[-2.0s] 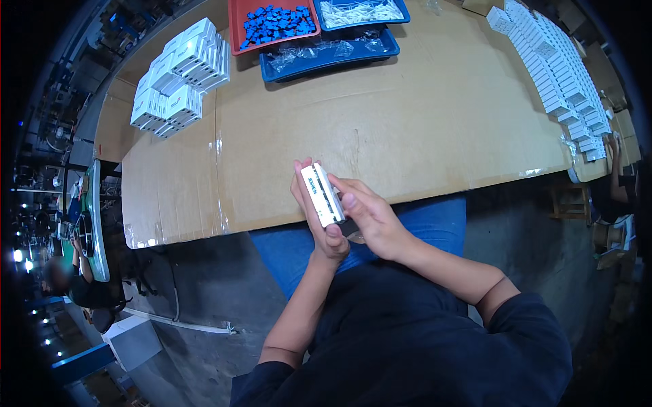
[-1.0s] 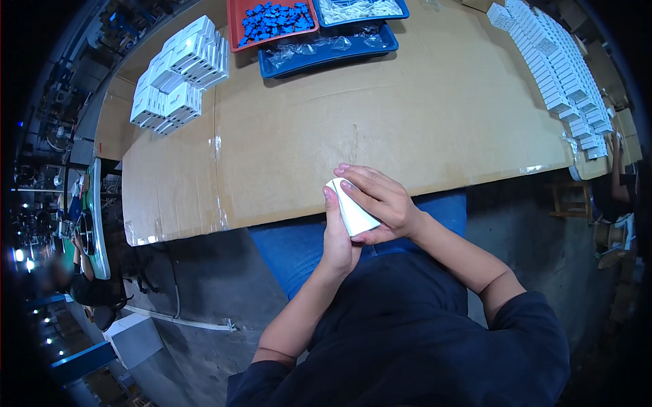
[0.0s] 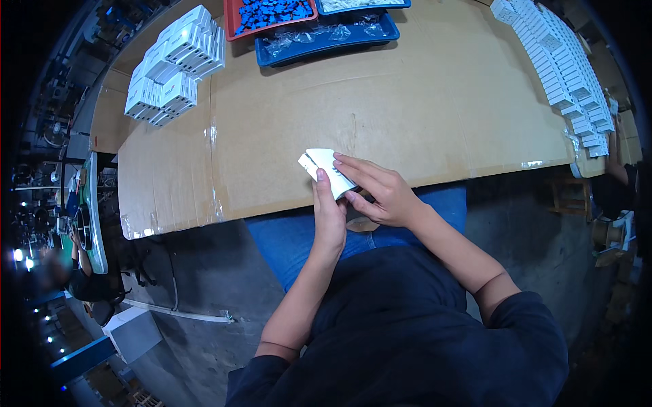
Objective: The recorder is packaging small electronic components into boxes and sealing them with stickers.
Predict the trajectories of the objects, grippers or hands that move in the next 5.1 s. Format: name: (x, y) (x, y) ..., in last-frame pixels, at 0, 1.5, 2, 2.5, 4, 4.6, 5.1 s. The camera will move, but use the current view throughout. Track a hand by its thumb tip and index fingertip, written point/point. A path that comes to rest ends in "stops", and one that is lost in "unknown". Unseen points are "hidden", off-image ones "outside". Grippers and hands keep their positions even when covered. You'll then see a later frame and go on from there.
white box base with inner tray: (313, 171) (320, 178) (304, 170) (308, 173) (317, 184) (319, 197) (314, 190)
white box lid: (332, 171) (329, 172) (321, 171) (319, 172) (325, 179) (330, 185) (326, 178)
left hand: (309, 173)/(332, 159) (335, 186)/(300, 148) (296, 179)/(296, 143) (295, 197)/(301, 143) (320, 213)/(303, 154) (317, 217)/(309, 160) (287, 180)/(315, 148)
right hand: (350, 197)/(338, 164) (340, 163)/(329, 168) (327, 202)/(319, 159) (327, 204)/(326, 163) (327, 193)/(322, 158) (333, 195)/(323, 166) (337, 213)/(327, 158)

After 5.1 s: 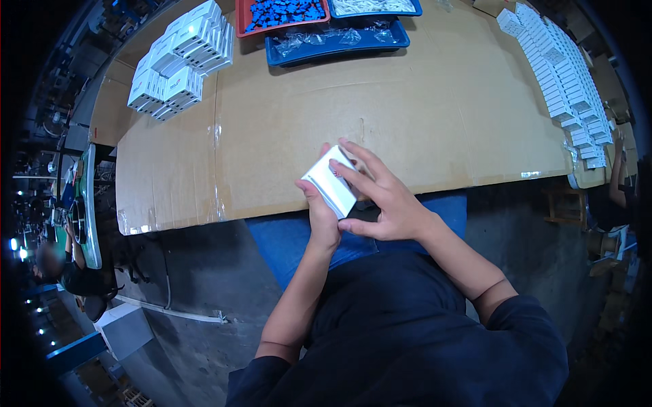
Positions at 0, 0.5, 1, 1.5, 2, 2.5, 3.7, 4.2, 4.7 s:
white box base with inner tray: (322, 193) (339, 203) (350, 206) (355, 178) (319, 175) (318, 175) (330, 192) (332, 199) (328, 184)
white box lid: (334, 181) (357, 206) (365, 209) (367, 174) (339, 178) (337, 180) (338, 184) (341, 189) (340, 181)
left hand: (295, 182)/(323, 151) (318, 176)/(363, 166) (330, 177)/(372, 173) (345, 188)/(358, 161) (316, 175)/(337, 163) (318, 175)/(337, 169) (358, 218)/(311, 156) (336, 218)/(319, 165) (344, 215)/(303, 155)
right hand: (345, 217)/(338, 161) (349, 236)/(344, 179) (356, 240)/(352, 184) (381, 179)/(358, 149) (355, 203)/(344, 170) (352, 202)/(342, 173) (339, 195)/(333, 170) (340, 201)/(332, 169) (349, 178)/(333, 165)

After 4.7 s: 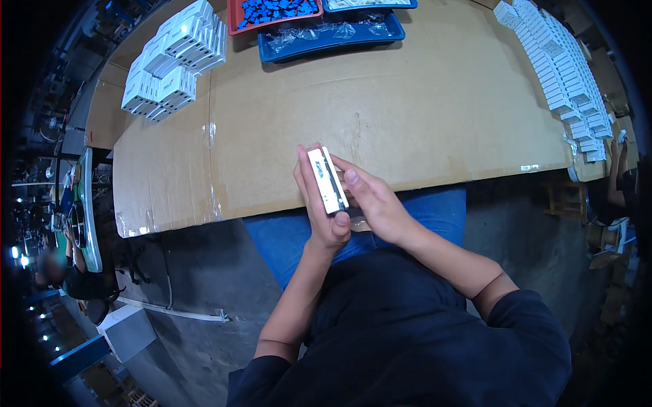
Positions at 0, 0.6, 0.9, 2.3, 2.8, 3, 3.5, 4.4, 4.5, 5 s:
white box base with inner tray: (323, 181) (337, 190) (339, 193) (317, 169) (320, 172) (323, 173) (337, 171) (337, 176) (337, 177) (331, 187)
white box lid: (335, 177) (355, 193) (357, 196) (333, 173) (335, 175) (335, 175) (345, 170) (351, 187) (351, 186) (345, 179)
left hand: (339, 212)/(297, 152) (321, 171)/(357, 162) (322, 174)/(359, 166) (318, 171)/(338, 167) (319, 172)/(339, 170) (320, 174)/(339, 172) (349, 180)/(319, 143) (327, 168)/(355, 163) (328, 169)/(355, 162) (319, 173)/(339, 158)
right hand: (344, 174)/(328, 161) (351, 221)/(343, 166) (354, 227)/(346, 170) (347, 195)/(340, 166) (348, 196)/(342, 168) (349, 195)/(340, 170) (350, 175)/(342, 147) (343, 211)/(340, 157) (344, 210)/(341, 158) (358, 189)/(340, 150)

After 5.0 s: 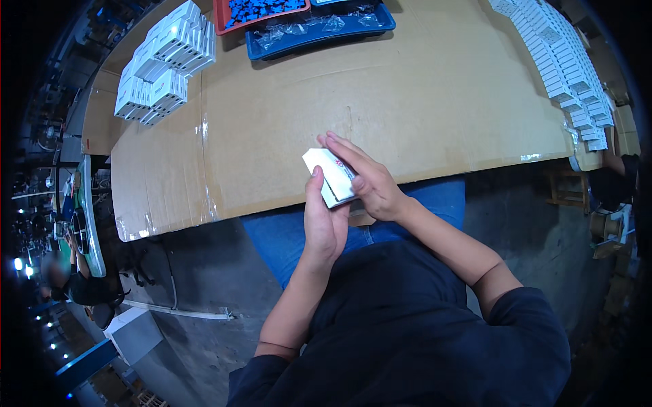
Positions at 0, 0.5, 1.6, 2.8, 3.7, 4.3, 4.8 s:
white box base with inner tray: (324, 183) (305, 182) (319, 177) (312, 175) (328, 189) (317, 169) (305, 161)
white box lid: (337, 175) (314, 172) (326, 170) (325, 171) (346, 193) (330, 163) (322, 164)
left hand: (311, 169)/(332, 153) (282, 184)/(293, 150) (325, 205)/(293, 146) (333, 216)/(289, 147) (309, 168)/(348, 155) (334, 165)/(310, 142) (303, 162)/(328, 159)
right hand: (350, 186)/(331, 145) (328, 208)/(322, 162) (325, 177)/(315, 160) (332, 172)/(318, 154) (341, 222)/(332, 164) (356, 164)/(334, 136) (339, 189)/(329, 158)

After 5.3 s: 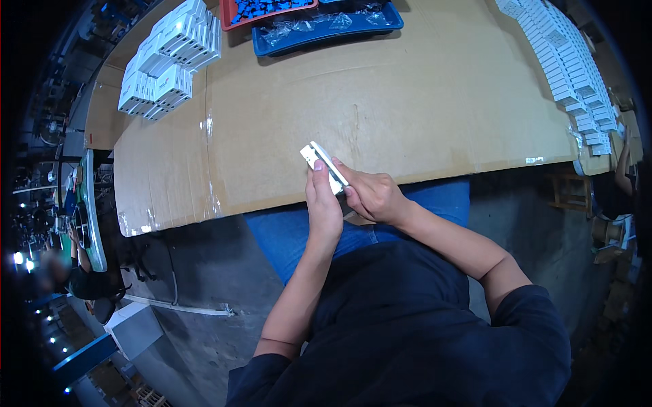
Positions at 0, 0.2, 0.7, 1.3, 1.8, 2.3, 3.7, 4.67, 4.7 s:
white box base with inner tray: (317, 165) (313, 163) (335, 159) (309, 164) (310, 170) (321, 166) (324, 183) (326, 160) (315, 155)
white box lid: (329, 163) (327, 161) (343, 154) (322, 167) (324, 165) (332, 160) (340, 175) (338, 156) (332, 155)
left hand: (311, 163)/(334, 161) (310, 159)/(329, 153) (353, 181)/(314, 129) (302, 174)/(299, 129) (301, 177)/(302, 134) (337, 192)/(296, 133) (294, 162)/(330, 141) (331, 160)/(326, 138) (324, 159)/(327, 141)
right hand: (346, 187)/(336, 161) (344, 187)/(335, 158) (346, 158)/(335, 149) (332, 194)/(327, 155) (335, 193)/(329, 158) (330, 170)/(324, 149) (340, 212)/(325, 148) (354, 155)/(337, 131) (352, 161)/(337, 133)

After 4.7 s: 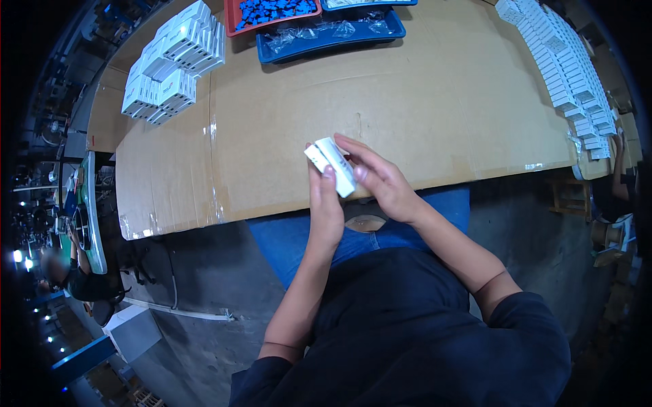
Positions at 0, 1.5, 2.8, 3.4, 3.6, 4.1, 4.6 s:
white box base with inner tray: (320, 163) (320, 167) (310, 143) (326, 136) (322, 131) (316, 115) (333, 124)
white box lid: (336, 163) (331, 160) (323, 142) (334, 130) (331, 126) (326, 106) (350, 124)
left hand: (329, 167)/(331, 148) (320, 167)/(312, 144) (310, 154)/(301, 117) (347, 146)/(310, 105) (331, 151)/(311, 109) (315, 132)/(309, 95) (315, 100)/(354, 100)
right hand: (357, 169)/(342, 141) (349, 172)/(338, 150) (339, 173)/(333, 137) (332, 138)/(330, 118) (329, 141)/(327, 117) (331, 119)/(325, 101) (346, 148)/(327, 90)

